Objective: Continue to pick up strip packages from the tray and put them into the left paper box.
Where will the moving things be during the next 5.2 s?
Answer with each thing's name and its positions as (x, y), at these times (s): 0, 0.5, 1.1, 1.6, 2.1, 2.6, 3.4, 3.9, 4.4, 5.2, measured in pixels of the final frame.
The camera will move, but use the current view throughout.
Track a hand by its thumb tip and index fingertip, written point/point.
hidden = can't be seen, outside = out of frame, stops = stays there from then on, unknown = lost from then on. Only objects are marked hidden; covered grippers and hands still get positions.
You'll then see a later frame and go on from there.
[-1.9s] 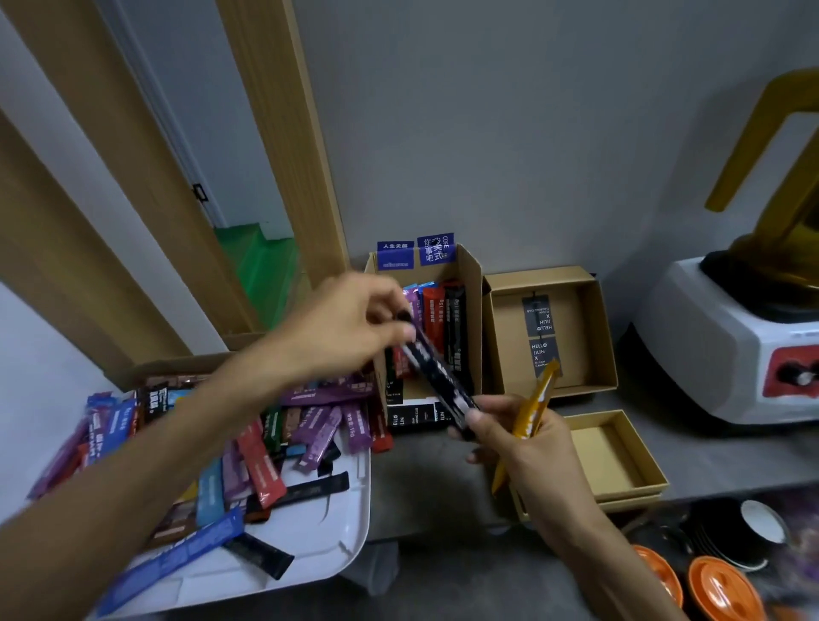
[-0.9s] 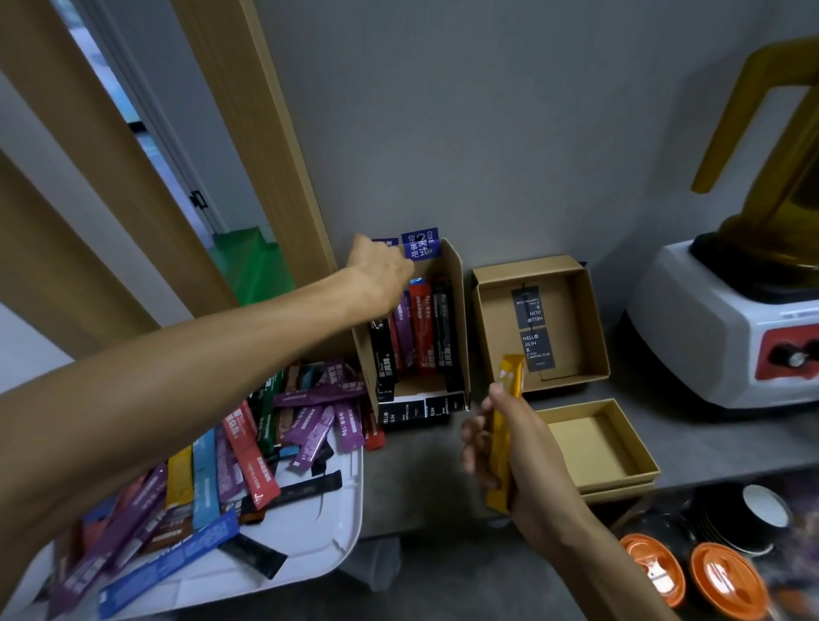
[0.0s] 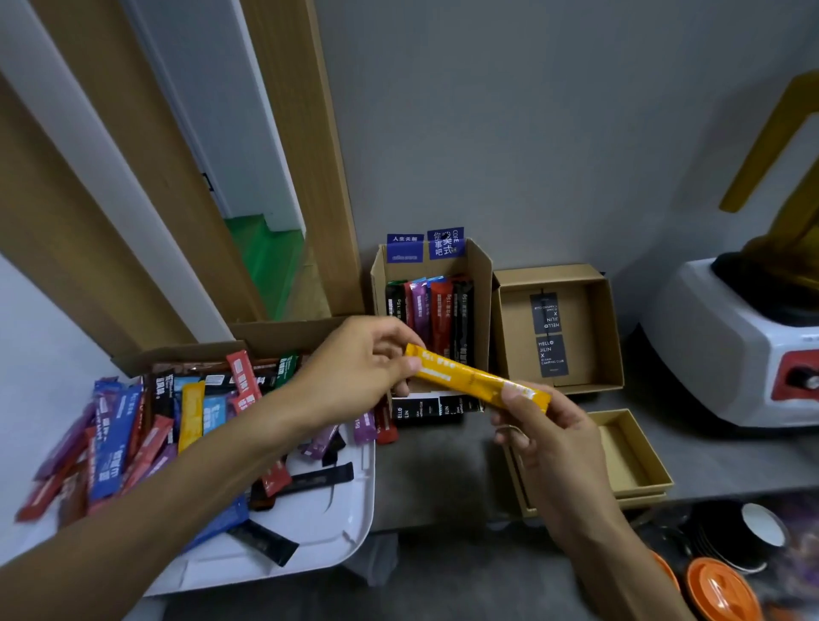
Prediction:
yellow strip package: (476, 380) (432, 297) (419, 323) stops
yellow strip package: (192, 417) (192, 417) (192, 417) (192, 417) (192, 417) (192, 417) (177, 417) (121, 388) (239, 382) (407, 370)
red strip package: (243, 378) (243, 378) (243, 378) (243, 378) (243, 378) (243, 378) (246, 389) (268, 370) (324, 458) (466, 433)
red strip package: (273, 471) (273, 471) (273, 471) (273, 471) (189, 433) (111, 439) (145, 344) (154, 345) (194, 422) (541, 404)
light blue strip package: (215, 415) (215, 415) (215, 415) (215, 415) (215, 415) (215, 415) (245, 368) (259, 331) (327, 415) (499, 406)
purple strip package: hidden hidden hidden hidden hidden hidden (238, 339) (270, 384) (324, 461) (498, 434)
left hand: (416, 363)/(424, 357) (417, 250)/(425, 246) (428, 285)/(426, 273) (388, 231)/(379, 232) (138, 461)/(136, 467) (137, 470)/(116, 465) (178, 447)/(163, 467) (111, 436)/(110, 421) (203, 373)/(210, 345) (379, 338)/(384, 326)
right hand: (512, 394)/(500, 387) (494, 425)/(482, 420) (448, 382)/(440, 381) (423, 346)/(416, 336) (247, 441)/(264, 434) (207, 448)/(223, 437) (227, 359)/(248, 362) (238, 359)/(236, 363) (269, 443)/(285, 433) (447, 420)/(459, 404)

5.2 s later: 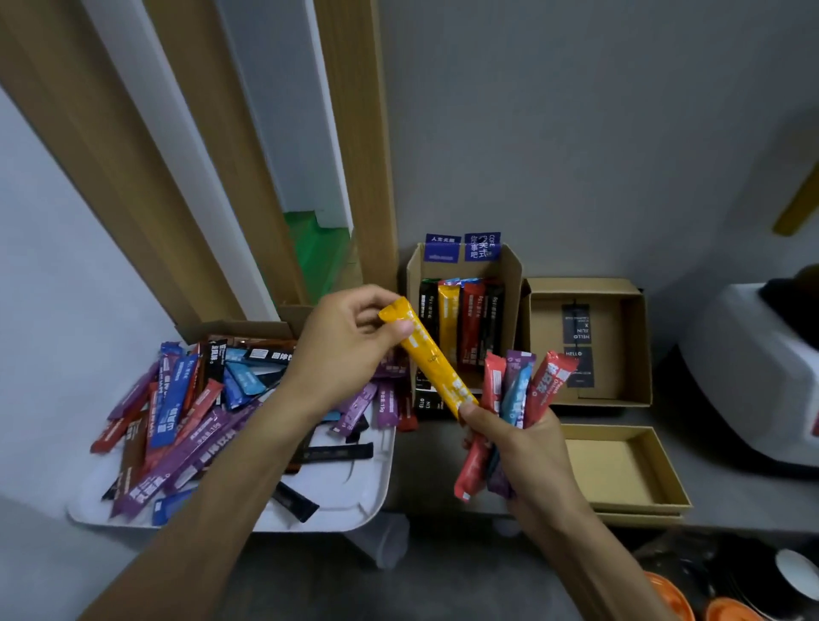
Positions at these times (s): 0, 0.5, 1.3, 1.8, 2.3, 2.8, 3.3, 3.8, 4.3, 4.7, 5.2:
yellow strip package: (430, 359) (478, 323) (490, 328) stops
red strip package: (481, 426) (505, 440) (542, 396) (502, 370) (498, 367) (476, 368) (470, 330) (471, 343) (471, 328) stops
red strip package: (544, 391) (579, 410) (606, 386) (598, 360) (625, 359) (608, 377) (566, 402) (583, 402) (629, 376) (585, 368) (589, 363)
light blue strip package: (514, 403) (543, 420) (559, 405) (538, 385) (568, 394) (560, 423) (529, 445) (538, 445) (554, 379) (515, 389) (463, 380)
purple strip package: (511, 429) (533, 446) (545, 443) (553, 398) (577, 414) (573, 430) (536, 455) (539, 459) (559, 417) (533, 415) (553, 422)
left hand: (407, 326)/(413, 315) (487, 285)/(489, 277) (516, 321)/(509, 318) (477, 411)/(482, 415) (432, 361)/(455, 359) (441, 352)/(435, 325) (473, 300)/(481, 280) (455, 337)/(471, 286) (499, 368)/(502, 383) (478, 416)/(491, 417) (434, 404)/(436, 388)
right hand: (464, 409)/(476, 397) (499, 419)/(512, 403) (547, 368)/(530, 381) (524, 350)/(526, 346) (540, 377)/(527, 358) (526, 387)/(531, 385) (497, 416)/(493, 412) (521, 402)/(521, 413) (567, 356)/(553, 367) (514, 366)/(515, 371) (531, 368)/(525, 377)

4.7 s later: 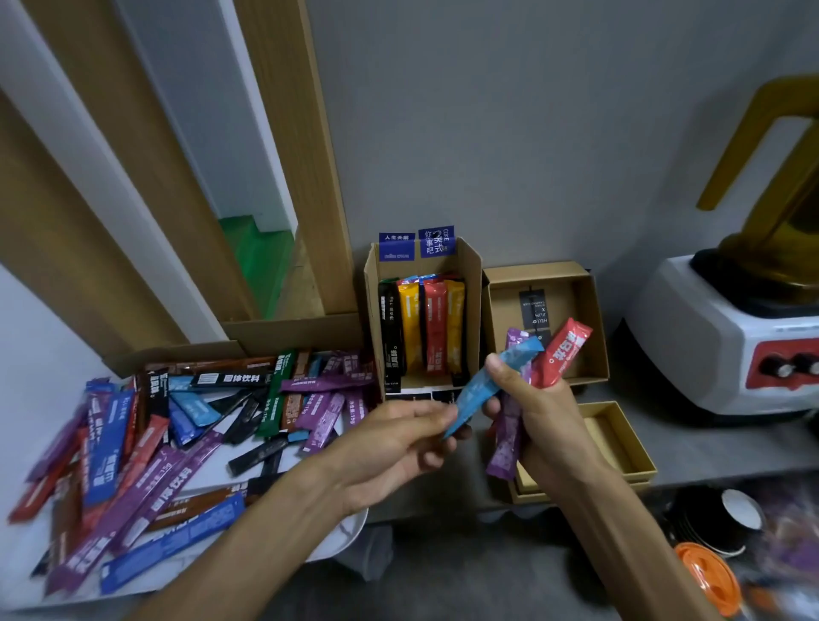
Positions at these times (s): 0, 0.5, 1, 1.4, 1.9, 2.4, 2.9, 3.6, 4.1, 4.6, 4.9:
red strip package: (559, 357) (567, 350) (527, 375) (535, 377) (534, 386) (570, 393) (559, 389) (535, 378) (533, 405) (521, 411) (473, 372)
light blue strip package: (491, 385) (434, 383) (414, 400) (411, 322) (400, 332) (391, 318) stops
purple strip package: (509, 407) (528, 410) (513, 442) (506, 434) (499, 446) (505, 387) (466, 379) (456, 401) (422, 321) (417, 314) (417, 314)
left hand: (455, 415)/(467, 414) (410, 410)/(409, 392) (366, 381)/(392, 365) (412, 289)/(412, 273) (402, 291)/(403, 276) (450, 312)/(438, 293) (419, 377)/(429, 374) (450, 399)/(453, 387) (422, 342)/(401, 309) (455, 324)/(451, 328) (466, 322)/(467, 325)
right hand: (487, 361)/(486, 365) (502, 360)/(496, 369) (464, 413)/(465, 411) (473, 388)/(470, 397) (493, 399)/(472, 405) (519, 373)/(513, 382) (522, 352)/(496, 377) (475, 396)/(469, 378) (489, 403)/(486, 398) (514, 396)/(505, 385) (486, 398)/(469, 397)

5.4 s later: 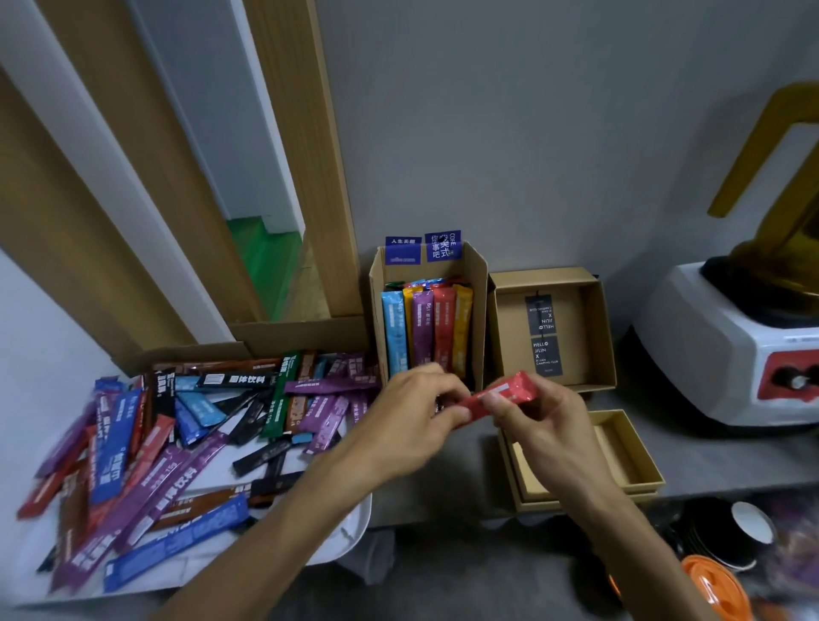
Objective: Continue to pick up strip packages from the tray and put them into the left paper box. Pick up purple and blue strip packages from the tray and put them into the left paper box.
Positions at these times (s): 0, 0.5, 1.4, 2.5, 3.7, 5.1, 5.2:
red strip package: (489, 401) (458, 327) stops
dark blue strip package: (115, 444) (115, 444) (115, 444) (22, 437) outside (476, 377) (467, 347)
green strip package: (282, 396) (282, 396) (282, 396) (282, 396) (283, 385) (496, 349) (512, 334)
brown strip package: (298, 406) (298, 406) (298, 406) (298, 406) (291, 402) (516, 399) (523, 388)
bunch of purple strip packages: (331, 402) (331, 402) (331, 402) (266, 418) (243, 390) (540, 349) (557, 341)
left hand: (474, 405)/(476, 396) (449, 346)/(434, 318) (331, 423)/(335, 415) (117, 472)/(111, 459) (113, 407)/(111, 409) (444, 399)/(451, 387) (437, 374)/(440, 371)
right hand: (489, 395)/(485, 397) (502, 409)/(502, 386) (394, 438)/(377, 434) (289, 394)/(330, 377) (295, 364)/(295, 367) (479, 344)/(481, 322) (497, 324)/(500, 311)

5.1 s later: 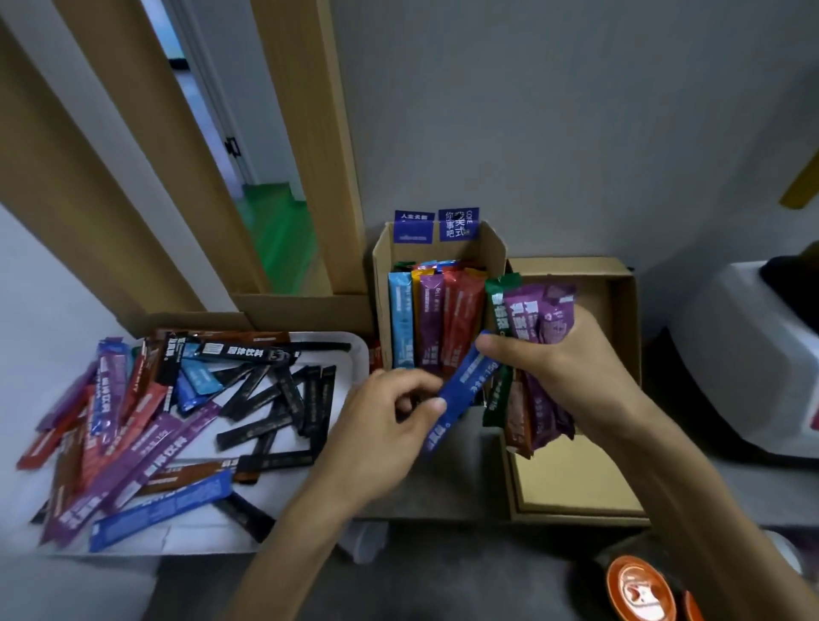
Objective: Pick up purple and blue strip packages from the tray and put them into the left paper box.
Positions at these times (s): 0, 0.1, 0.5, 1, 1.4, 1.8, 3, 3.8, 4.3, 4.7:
dark blue strip package: (458, 391) (452, 348) (450, 311) (448, 305) (442, 310) stops
green strip package: (500, 348) (521, 333) (557, 381) (561, 379) (558, 367) (528, 371) (408, 330) (434, 308) stops
brown strip package: (518, 407) (527, 395) (556, 441) (557, 434) (553, 406) (529, 409) (537, 452) (549, 383) (493, 352) (471, 341)
light blue strip package: hidden hidden hidden hidden hidden hidden hidden hidden (545, 420) (544, 462)
bunch of purple strip packages: (544, 362) (561, 353) (596, 401) (598, 401) (602, 384) (583, 389) (593, 434) (613, 389) (609, 386) (587, 418)
left hand: (440, 396)/(448, 383) (435, 368)/(439, 364) (439, 331)/(431, 318) (461, 342)/(438, 303) (474, 346)/(461, 348) (496, 399)/(503, 395) (407, 269)/(402, 264) (522, 352)/(510, 363) (447, 371)/(456, 346) (421, 330)/(428, 299)
right hand: (482, 341)/(487, 315) (505, 320)/(511, 304) (537, 362)/(547, 354) (540, 361)/(549, 354) (558, 338)/(552, 333) (546, 335)/(535, 324) (544, 377)/(547, 377) (596, 322)/(590, 322) (588, 316)/(570, 334) (525, 379)/(523, 368)

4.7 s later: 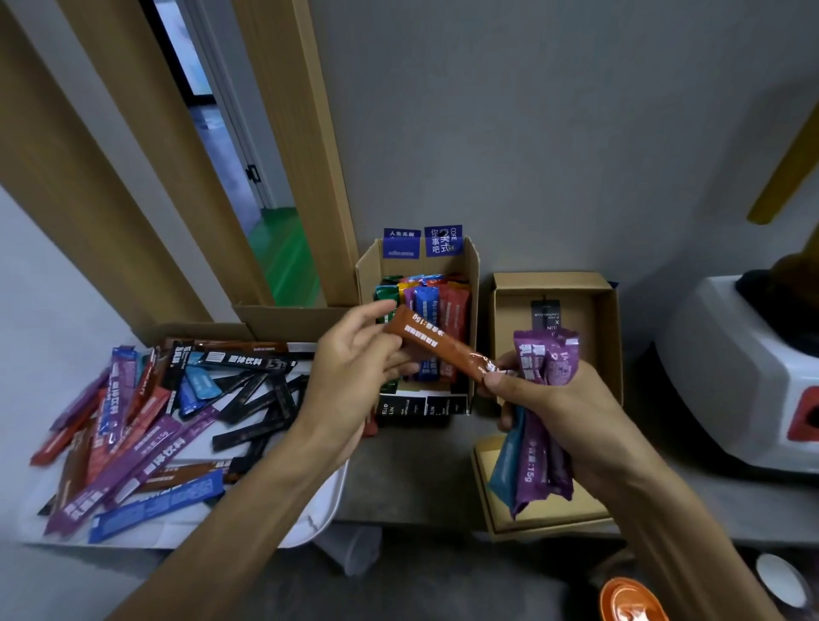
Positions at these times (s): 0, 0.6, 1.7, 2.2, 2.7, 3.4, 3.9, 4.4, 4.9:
brown strip package: (444, 346) (396, 313) (398, 332) stops
light blue strip package: (508, 461) (513, 471) (527, 379) (487, 369) (451, 339) (384, 324) (372, 336) (397, 304) (444, 339)
bunch of purple strip packages: (544, 416) (545, 433) (575, 383) (566, 393) (543, 409) (435, 416) (416, 431) (489, 434) (529, 446)
left hand: (397, 336)/(404, 306) (408, 281)/(410, 266) (490, 406)/(493, 399) (443, 391)/(443, 388) (410, 344)/(418, 322) (364, 296)/(368, 281) (337, 281)/(359, 275) (406, 267)/(404, 271) (440, 305)/(446, 292)
right hand: (491, 381)/(492, 372) (498, 390)/(496, 386) (557, 329)/(547, 317) (536, 339)/(530, 335) (507, 352)/(500, 352) (407, 356)/(412, 344) (393, 373)/(407, 364) (475, 377)/(479, 374) (510, 388)/(513, 384)

